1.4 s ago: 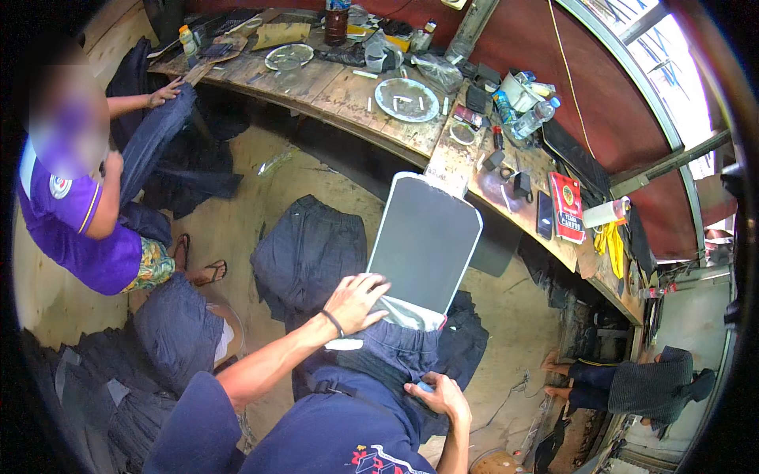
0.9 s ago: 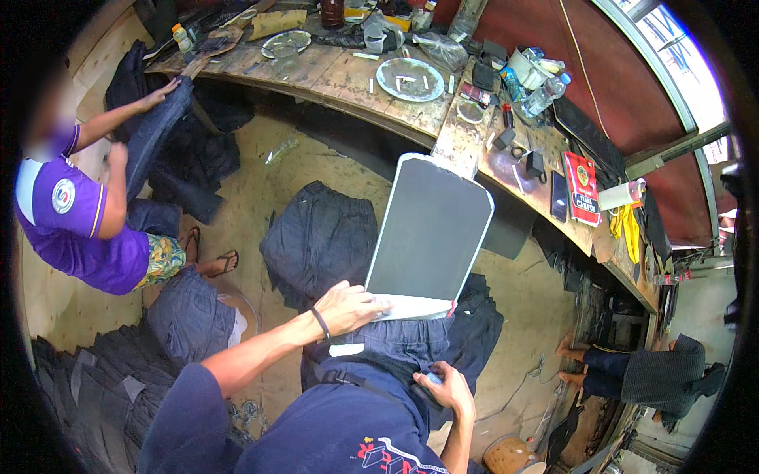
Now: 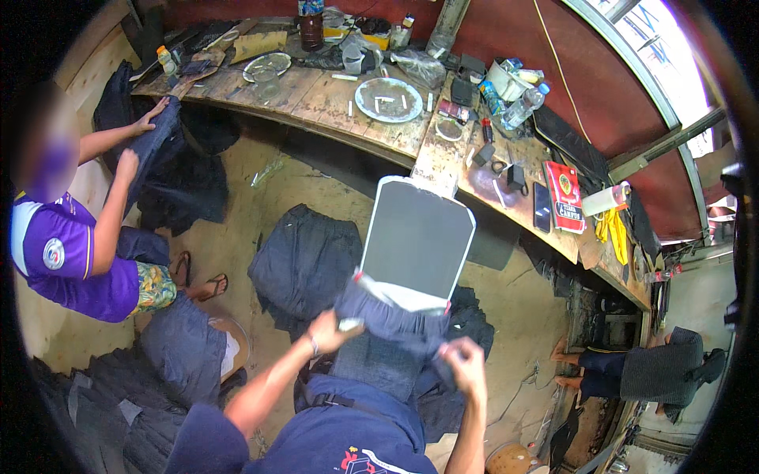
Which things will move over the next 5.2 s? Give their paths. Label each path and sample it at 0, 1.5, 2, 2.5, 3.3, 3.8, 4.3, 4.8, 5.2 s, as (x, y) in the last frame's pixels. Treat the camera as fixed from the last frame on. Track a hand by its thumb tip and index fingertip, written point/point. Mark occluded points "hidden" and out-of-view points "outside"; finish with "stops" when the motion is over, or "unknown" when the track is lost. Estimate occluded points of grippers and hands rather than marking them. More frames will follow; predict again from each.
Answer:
dark blue denim pants: (389, 344) (415, 272) (412, 267) (406, 269) (394, 271) (409, 267) (401, 263) (411, 262) (413, 269)
small blue sanding block: (444, 365) (364, 324) (373, 305) (381, 328) (443, 237) (401, 315) (425, 252) (398, 314) (370, 295)
left hand: (362, 331)/(353, 305) (455, 177)/(427, 162) (453, 173)/(425, 159) (452, 171)/(423, 155) (451, 166)/(422, 152) (456, 167)/(426, 150) (454, 167)/(423, 151) (454, 163)/(442, 134) (438, 200)/(450, 182)
right hand: (438, 341)/(445, 347) (354, 328)/(369, 313) (363, 307)/(379, 294) (368, 327)/(386, 315) (429, 238)/(449, 224) (390, 322)/(421, 279) (412, 252)/(434, 244) (383, 311)/(405, 301) (362, 295)/(378, 285)

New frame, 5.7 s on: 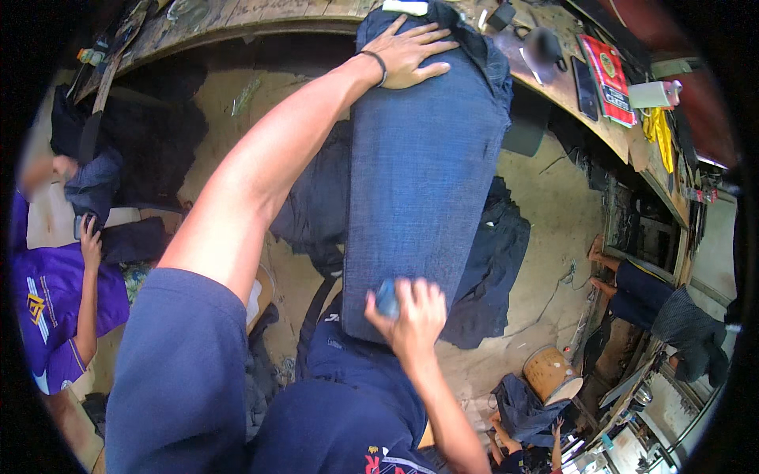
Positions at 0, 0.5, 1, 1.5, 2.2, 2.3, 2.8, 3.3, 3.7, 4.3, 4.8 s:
dark blue denim pants: (421, 178) (405, 228) (407, 218) (386, 319) (500, 435) (516, 411) (493, 311) stops
dark blue denim pants: (318, 207) (318, 207) (318, 207) (318, 207) (318, 207) (318, 207) (318, 207) (318, 207) (320, 178) (353, 350) (379, 440)
small blue sanding block: (388, 299) (410, 382) (441, 330) (451, 305) (504, 455) hidden hidden hidden hidden (421, 402) hidden
left hand: (447, 70)/(455, 43) (350, 142)/(346, 156) (376, 128)/(346, 107) (353, 312)/(347, 276) (473, 461)/(488, 430) (488, 429)/(507, 406) (360, 276)/(348, 255) (332, 161)/(324, 133) (338, 216)/(336, 199) (367, 398)/(376, 390) (398, 208)/(397, 187)
right hand: (371, 287)/(399, 282) (395, 380)/(407, 382) (444, 314)/(466, 276) (450, 284)/(456, 263) (531, 453)/(532, 443) (552, 427)/(555, 416) (484, 330)/(492, 326) (442, 351)/(445, 344) (424, 344)/(432, 333) (390, 400)/(377, 366) (454, 254)/(478, 236)

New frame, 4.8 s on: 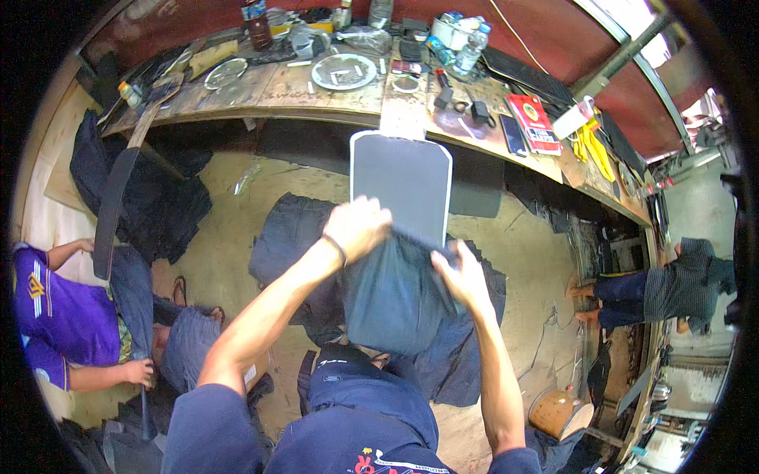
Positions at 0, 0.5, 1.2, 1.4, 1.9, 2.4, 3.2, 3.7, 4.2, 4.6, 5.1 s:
dark blue denim pants: (394, 290) (428, 244) (404, 221) (406, 223) (397, 202) (390, 177) (393, 177) (399, 187) (395, 179) (397, 196) (402, 253)
small blue sanding block: hidden hidden (412, 324) (423, 315) (424, 247) (377, 216) (385, 217) (393, 260) (392, 298) (370, 332) (393, 359)
left hand: (385, 235)/(383, 220) (429, 214)/(425, 173) (424, 163)/(419, 147) (417, 176)/(415, 164) (429, 159)/(421, 141) (438, 149)/(418, 129) (438, 146)/(410, 132) (438, 144)/(408, 129) (438, 144)/(409, 131) (437, 142)/(410, 127) (445, 172)/(425, 155)
right hand: (429, 259)/(445, 250) (385, 308)/(425, 290) (400, 277)/(438, 257) (411, 270)/(452, 256) (406, 241)/(438, 222) (364, 221)/(382, 203) (376, 218)/(391, 208) (387, 263)/(401, 252) (373, 299)/(384, 282) (370, 336)/(380, 325) (404, 396)/(421, 384)

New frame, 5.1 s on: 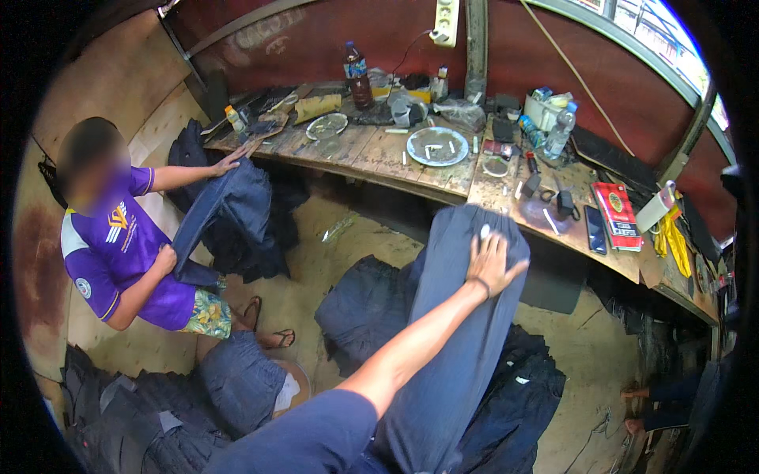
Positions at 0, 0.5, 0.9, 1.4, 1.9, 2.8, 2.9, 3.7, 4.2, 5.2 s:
dark blue denim pants: (457, 344) (443, 358) (448, 362) (447, 358) (448, 364) (458, 323) (459, 318) (466, 303) (460, 307) (460, 313)
small blue sanding block: (419, 439) (431, 464) outside (473, 416) (466, 385) (506, 297) (507, 293) (425, 352) (454, 305) (485, 307)
left hand: (522, 265)/(506, 244) (473, 321)/(463, 315) (458, 335)/(448, 333) (430, 337)/(426, 328) (413, 333)/(397, 320) (482, 267)/(469, 238) (486, 269)/(473, 244) (500, 261)/(475, 252) (501, 258)/(474, 248) (501, 236)/(467, 189)
right hand: outside/(441, 468) (452, 472)/(475, 462) outside/(429, 466) (455, 413)/(494, 382) (444, 374)/(485, 343) (504, 273)/(530, 258) (505, 270)/(534, 256) (419, 341)/(433, 329) (441, 319)/(458, 312) (469, 342)/(484, 337)

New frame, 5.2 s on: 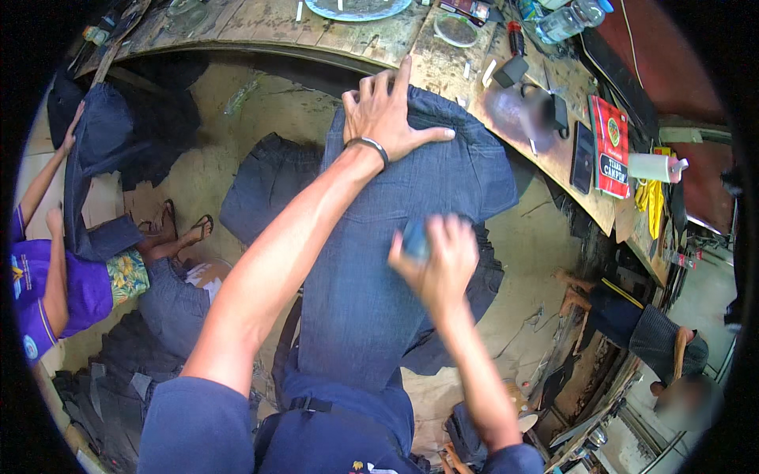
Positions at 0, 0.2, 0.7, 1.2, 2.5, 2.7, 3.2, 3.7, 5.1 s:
dark blue denim pants: (379, 249) (386, 237) (371, 266) (374, 265) (374, 279) (349, 335) (346, 335) (387, 246) (376, 242)
small blue sanding block: (415, 239) (403, 311) (383, 225) (365, 394) (349, 397) (353, 422) (370, 399) (421, 325) (397, 249)
left hand: (450, 138)/(402, 57) (453, 140)/(408, 60) (453, 134)/(414, 57) (357, 114)/(320, 107) (321, 246)/(306, 219) (282, 325)/(278, 311) (338, 372)/(346, 336) (459, 198)/(468, 132) (486, 168)/(450, 142)
right hand: (392, 288)/(412, 285) (388, 279)/(413, 269) (362, 252)/(388, 249) (352, 391)/(361, 385) (348, 384)/(355, 380) (343, 417)/(362, 396) (370, 375)/(386, 349) (394, 316)/(435, 304) (352, 293)/(378, 283)

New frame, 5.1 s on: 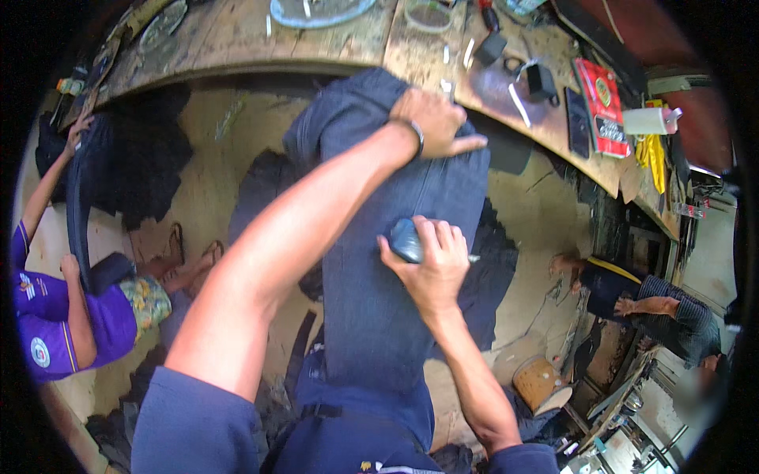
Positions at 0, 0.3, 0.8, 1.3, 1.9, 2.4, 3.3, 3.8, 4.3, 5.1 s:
dark blue denim pants: (385, 237) (395, 236) (381, 245) (393, 231) (377, 246) (390, 280) (380, 295) (381, 286) (378, 318) (393, 255)
small blue sanding block: (406, 241) (360, 380) (401, 211) (395, 289) (389, 220) (386, 401) (416, 420) (408, 339) (392, 375) (446, 203)
left hand: (482, 147)/(442, 127) (457, 119)/(411, 99) (474, 157)/(432, 133) (478, 153)/(429, 130) (481, 146)/(433, 117) (484, 178)/(446, 166) (372, 268)/(347, 274) (335, 253)/(329, 264) (304, 247)/(311, 243) (409, 164)/(384, 126)
right hand: (368, 291)/(392, 277) (343, 379)/(363, 363) (378, 248)/(403, 232) (382, 282)/(405, 268) (363, 244)/(395, 232) (376, 397)/(381, 384) (403, 417)/(422, 397) (382, 345)/(421, 300) (366, 373)/(398, 332) (441, 172)/(472, 154)

